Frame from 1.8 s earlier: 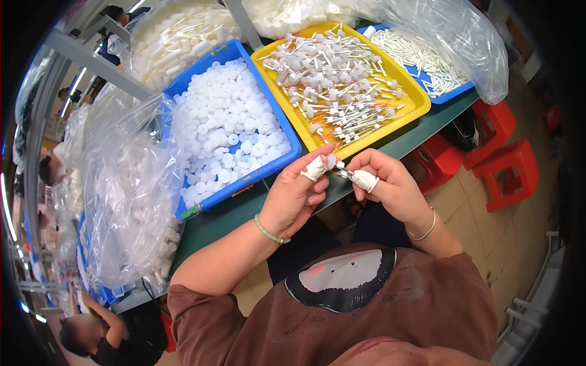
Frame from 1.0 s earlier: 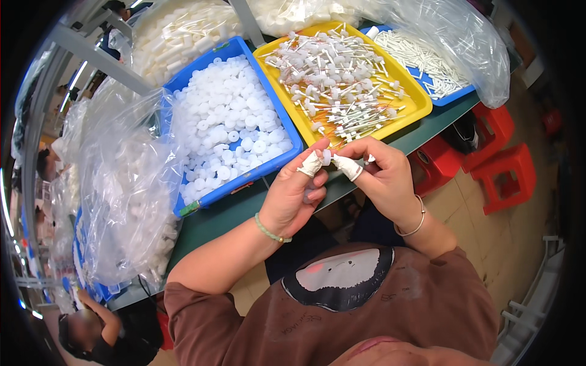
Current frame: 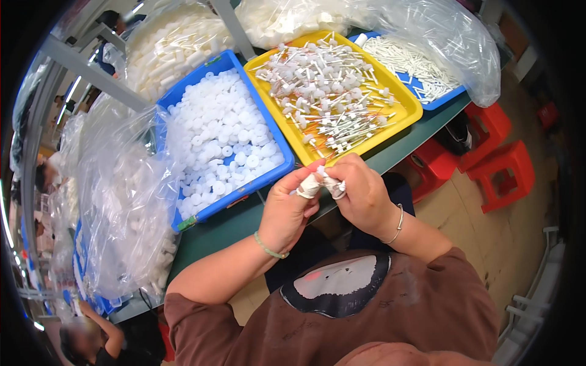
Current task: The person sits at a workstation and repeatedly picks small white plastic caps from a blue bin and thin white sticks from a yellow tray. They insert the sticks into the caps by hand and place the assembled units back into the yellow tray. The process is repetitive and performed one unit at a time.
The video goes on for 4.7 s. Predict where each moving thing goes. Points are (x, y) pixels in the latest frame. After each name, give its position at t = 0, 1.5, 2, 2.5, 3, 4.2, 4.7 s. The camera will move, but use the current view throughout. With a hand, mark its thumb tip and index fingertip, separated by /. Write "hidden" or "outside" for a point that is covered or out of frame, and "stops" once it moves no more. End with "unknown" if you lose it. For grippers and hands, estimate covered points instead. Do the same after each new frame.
thin white stick with wires: (326, 178) (335, 173) (337, 169) (337, 168) (331, 169) hidden hidden
thin white stick with wires: hidden hidden hidden (383, 169) (357, 187) hidden (344, 172)
short white tube: hidden hidden (411, 72) (358, 166) (339, 168) hidden hidden
left hand: (314, 177)/(322, 163) (305, 169)/(316, 159) (305, 170)/(315, 157) (308, 170)/(315, 158) (315, 176)/(320, 161) (307, 179)/(330, 169) (312, 176)/(334, 172)
right hand: (326, 185)/(330, 173) (408, 87)/(406, 81) (404, 87)/(399, 75) (369, 172)/(361, 162) (356, 175)/(345, 161) (364, 54)/(358, 45) (359, 177)/(344, 162)

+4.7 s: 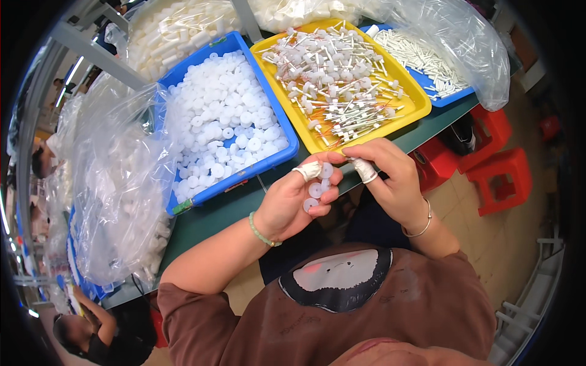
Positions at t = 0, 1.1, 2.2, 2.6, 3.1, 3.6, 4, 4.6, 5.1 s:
white plastic cap: (326, 170) (328, 160) (329, 167) (316, 161) (319, 160) stops
thin white stick with wires: (351, 160) (350, 163) (338, 170) (337, 166) (338, 166) (342, 169) (343, 164) stops
left hand: (317, 162)/(340, 159) (324, 166)/(331, 150) (329, 178)/(329, 161) (312, 161)/(319, 159) (314, 164)/(322, 157) (318, 168)/(323, 158) (320, 163)/(325, 158) (320, 159)/(327, 155) (324, 164)/(327, 158)
right hand: (366, 167)/(353, 150) (364, 178)/(359, 158) (343, 178)/(342, 170) (412, 81)/(413, 64) (417, 76)/(409, 66) (424, 79)/(417, 73) (427, 73)/(424, 68) (372, 161)/(364, 150) (373, 166)/(365, 153)

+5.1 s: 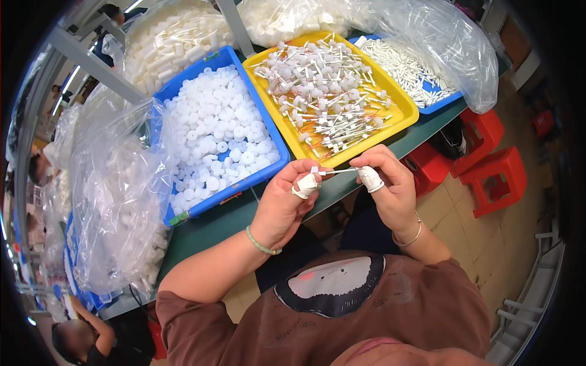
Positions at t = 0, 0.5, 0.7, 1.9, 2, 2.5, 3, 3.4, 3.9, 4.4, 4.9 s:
thin white stick with wires: hidden hidden hidden hidden (328, 115) (354, 173) (346, 174) (347, 175) (350, 177) (353, 176) (343, 177)
short white tube: (355, 169) (338, 170) hidden hidden hidden hidden hidden hidden hidden hidden hidden
left hand: (315, 175)/(318, 169) (317, 178)/(319, 170) (317, 179)/(320, 169) (310, 173)/(328, 159) (308, 170)/(325, 158) (307, 169)/(318, 159) (305, 171)/(313, 162) (309, 175)/(313, 160) (316, 184)/(316, 158) (318, 184)/(316, 158) (324, 187)/(324, 164)
right hand: (362, 175)/(354, 163) (347, 177)/(340, 163) (347, 183)/(335, 174) (342, 130)/(334, 123) (340, 123)/(336, 113) (360, 183)/(360, 168) (354, 182)/(354, 170) (357, 182)/(356, 171) (362, 182)/(359, 171) (363, 184)/(360, 172) (343, 186)/(343, 173)

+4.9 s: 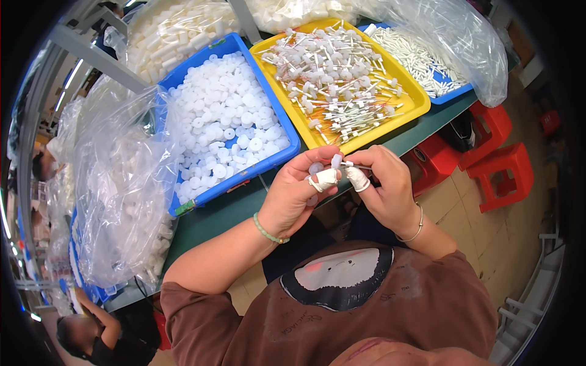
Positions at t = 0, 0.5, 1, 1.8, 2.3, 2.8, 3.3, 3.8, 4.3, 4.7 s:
white plastic cap: (336, 162) (330, 164) (328, 166) (323, 154) (322, 153) (322, 152) (323, 152) (326, 154) stops
handful of white plastic caps: (313, 190) (312, 173) (312, 173) hidden hidden hidden hidden hidden hidden (312, 170)
thin white stick with wires: (354, 166) (341, 165) (346, 174) (340, 150) (343, 151) (343, 148) (338, 150) (340, 154) (336, 157) (336, 158)
short white tube: hidden hidden hidden hidden (392, 81) (368, 127) (358, 146) (359, 152) (349, 159) (347, 157)
left hand: (334, 175)/(335, 152) (333, 175)/(330, 159) (329, 175)/(323, 165) (322, 163)/(327, 147) (322, 164)/(326, 147) (321, 161)/(325, 144) (324, 160)/(327, 150) (326, 161)/(332, 152) (327, 162)/(329, 141) (332, 167)/(331, 140)
right hand: (354, 174)/(354, 162) (342, 173)/(345, 165) (368, 150)/(366, 135) (429, 65)/(426, 56) (404, 96)/(397, 85) (383, 131)/(375, 119) (372, 156)/(361, 138) (370, 158)/(361, 146) (360, 170)/(353, 154) (358, 168)/(353, 152)

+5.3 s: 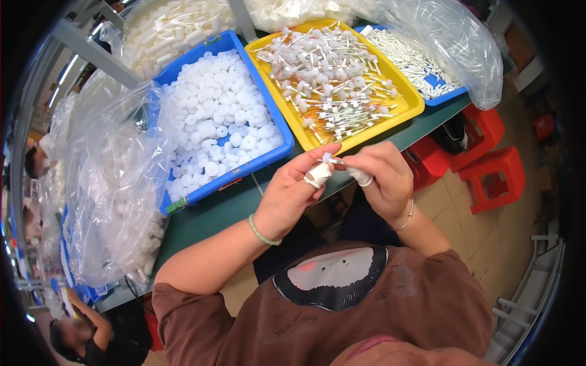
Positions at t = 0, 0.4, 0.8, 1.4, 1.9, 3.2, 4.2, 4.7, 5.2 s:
white plastic cap: hidden hidden (318, 173) (316, 155) (321, 150) (326, 152) (323, 150) (329, 156) (325, 154)
handful of white plastic caps: (307, 182) (308, 191) (309, 199) (300, 192) (302, 193) hidden hidden hidden hidden
thin white stick with wires: hidden hidden hidden (331, 108) (347, 102) (357, 160) (338, 158) (339, 158) (331, 159)
left hand: (328, 169)/(335, 147) (329, 172)/(330, 143) (320, 170)/(338, 157) (306, 153)/(325, 142) (311, 151)/(325, 139) (320, 162)/(327, 140) (316, 156)/(325, 139) (326, 166)/(329, 146) (321, 164)/(326, 153)
right hand: (357, 169)/(350, 159) (351, 163)/(343, 151) (358, 59)/(350, 48) (345, 114)/(341, 105) (354, 111)/(344, 97) (361, 172)/(357, 163) (347, 167)/(348, 156) (347, 169)/(344, 163) (335, 168)/(335, 160)

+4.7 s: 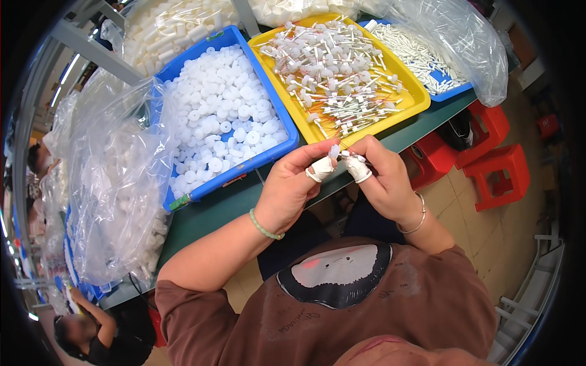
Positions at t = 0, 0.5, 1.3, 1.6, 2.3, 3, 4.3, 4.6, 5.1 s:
white plastic cap: (334, 152) (331, 150) (323, 146) (322, 146) (325, 147) (326, 145) (331, 148) (332, 148) hidden
thin white stick with wires: (345, 154) (337, 155) (346, 150) (346, 146) (344, 149) (335, 145) (340, 151) (339, 150) hidden
short white tube: hidden hidden hidden (376, 138) (363, 150) (346, 144) (349, 151) (346, 153) hidden
left hand: (331, 162)/(335, 141) (327, 159)/(332, 149) (321, 152)/(326, 143) (321, 153)/(324, 142) (324, 158)/(326, 145) (325, 155)/(332, 141) (330, 158)/(332, 143) (328, 160)/(333, 140) (323, 179)/(347, 162)
right hand: (353, 164)/(350, 158) (341, 164)/(341, 156) (428, 74)/(421, 65) (386, 143)/(378, 131) (374, 156)/(365, 145) (356, 156)/(352, 135) (361, 158)/(359, 148) (354, 155)/(354, 146) (380, 43)/(370, 34)

